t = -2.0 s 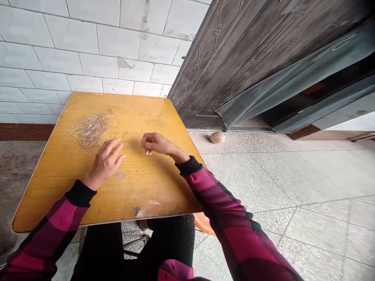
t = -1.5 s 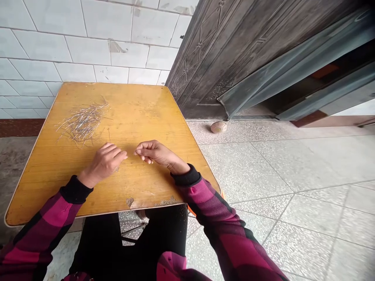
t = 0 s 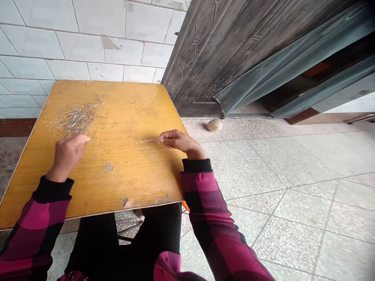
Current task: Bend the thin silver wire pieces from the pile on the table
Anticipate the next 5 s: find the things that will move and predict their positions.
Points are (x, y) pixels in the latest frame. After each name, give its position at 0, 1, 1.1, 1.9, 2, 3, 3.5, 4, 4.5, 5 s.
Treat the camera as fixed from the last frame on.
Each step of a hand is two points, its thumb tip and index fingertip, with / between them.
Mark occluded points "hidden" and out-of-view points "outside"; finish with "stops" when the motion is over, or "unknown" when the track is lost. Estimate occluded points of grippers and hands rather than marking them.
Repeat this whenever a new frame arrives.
thin silver wire piece: (149, 140) (119, 137) (121, 141) (164, 166) (164, 163) (136, 151) (136, 147) (125, 148) (116, 153) (116, 155)
left hand: (88, 139)/(91, 142) (109, 148)/(112, 150) (113, 150)/(116, 150) (121, 144)/(125, 146) (120, 145)/(121, 149) (131, 153)/(133, 155) (129, 149)/(128, 154) (120, 140)/(122, 145) (110, 136)/(111, 140) (109, 137)/(111, 141)
right hand: (159, 142)/(158, 145) (160, 128)/(161, 132) (145, 132)/(146, 135) (136, 151)/(132, 156) (136, 152)/(133, 157) (136, 151)/(134, 156) (135, 149)/(137, 152) (126, 152)/(129, 158) (120, 166)/(122, 172) (119, 181)/(122, 186)

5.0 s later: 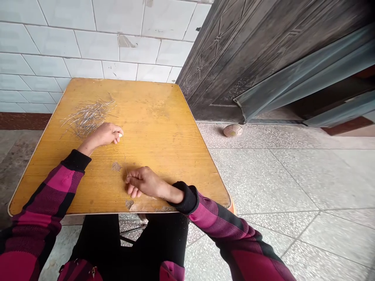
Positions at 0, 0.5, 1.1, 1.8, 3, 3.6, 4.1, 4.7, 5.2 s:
thin silver wire piece: (124, 155) (136, 168) (140, 150) (157, 135) (159, 125) stops
thin silver wire piece: hidden hidden hidden hidden hidden (87, 123) (55, 112) (137, 149) (135, 152)
left hand: (118, 136)/(120, 140) (134, 148)/(132, 154) (138, 144)/(140, 144) (131, 144)/(133, 138) (95, 133)/(99, 135) (86, 125)/(89, 130) (45, 104)/(48, 103) (129, 147)/(127, 150) (138, 160)/(137, 158)
right hand: (126, 181)/(128, 188) (146, 146)/(149, 146) (140, 148)/(142, 149) (162, 133)/(161, 133) (162, 127)/(160, 126) (149, 144)/(145, 144) (147, 146)/(144, 147) (144, 151)/(137, 141) (136, 162)/(131, 157)

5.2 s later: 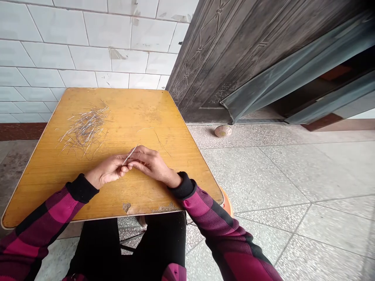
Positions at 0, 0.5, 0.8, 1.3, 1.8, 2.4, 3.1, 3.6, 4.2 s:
thin silver wire piece: (129, 155) (126, 144) (132, 150) (126, 152) (125, 149) (128, 156) (120, 155) (123, 152) (121, 150)
left hand: (133, 163)/(132, 161) (131, 159)/(131, 163) (124, 152)/(126, 150) (125, 148)/(123, 150) (120, 150)/(118, 150) (124, 152)/(122, 154) (122, 150)/(121, 152) (122, 150)/(118, 155) (115, 146)/(110, 150)
right hand: (131, 165)/(126, 160) (141, 154)/(133, 155) (141, 152)/(136, 150) (133, 159)/(129, 155) (138, 153)/(134, 149) (128, 163)/(126, 160) (126, 171)/(127, 162) (129, 165)/(131, 167) (133, 160)/(133, 163)

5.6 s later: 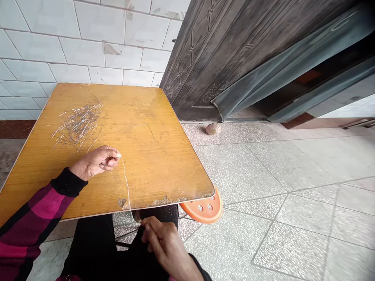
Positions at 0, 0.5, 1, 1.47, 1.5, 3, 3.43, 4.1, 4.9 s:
thin silver wire piece: (127, 183) (129, 170) (133, 177) (139, 169) (139, 169) (145, 148) (147, 150) (150, 143) (150, 143)
left hand: (121, 157)/(110, 158) (130, 164)/(125, 170) (130, 155)/(126, 162) (123, 159)/(126, 160) (123, 159)/(126, 159) (144, 130)/(145, 132) (148, 130)/(147, 134) (146, 129)/(146, 133) (145, 127)/(145, 124)
right hand: (147, 226)/(141, 230) (130, 172)/(132, 177) (131, 158)/(130, 161) (135, 156)/(134, 154) (135, 156)/(133, 153) (148, 134)/(148, 133) (151, 137)/(150, 136) (164, 162)/(158, 162) (166, 149)/(169, 151)

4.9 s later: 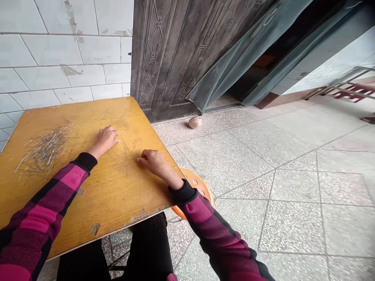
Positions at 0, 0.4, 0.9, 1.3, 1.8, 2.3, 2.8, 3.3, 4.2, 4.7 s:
thin silver wire piece: (123, 139) (123, 139) (123, 139) (123, 139) (118, 136) (115, 129) stops
thin silver wire piece: (126, 155) (126, 155) (126, 155) (125, 151) (123, 142) (121, 136) stops
thin silver wire piece: hidden hidden hidden hidden hidden hidden hidden (28, 168) (79, 171) (87, 170)
left hand: (118, 140)/(118, 137) (120, 141)/(119, 138) (110, 139)/(109, 136) (31, 153)/(35, 154) (26, 159)/(32, 160) (60, 177)/(58, 181) (44, 176)/(48, 177) (21, 163)/(24, 164) (64, 169)/(63, 170) (64, 168)/(67, 163)
right hand: (139, 159)/(142, 161) (136, 163)/(139, 165) (131, 167)/(138, 169) (127, 174)/(122, 165) (124, 157)/(122, 149) (119, 147)/(117, 140) (115, 161)/(112, 153) (116, 162)/(111, 155) (101, 168)/(99, 164) (93, 173)/(97, 178)

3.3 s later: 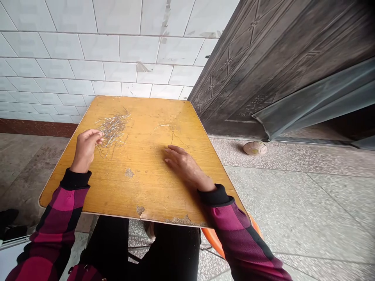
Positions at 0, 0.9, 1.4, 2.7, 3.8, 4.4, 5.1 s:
thin silver wire piece: (105, 139) (139, 155) (147, 157) (151, 164) (155, 165) (152, 153) (148, 154)
left hand: (102, 134)/(102, 135) (129, 149)/(126, 150) (132, 149)/(132, 145) (141, 162)/(142, 163) (154, 159)/(153, 161) (147, 144)/(145, 146) (143, 141)/(139, 140)
right hand: (167, 159)/(163, 151) (160, 159)/(155, 155) (154, 162)/(152, 167) (151, 167)/(148, 160) (163, 156)/(161, 160) (159, 166)/(160, 169) (155, 174)/(151, 176)

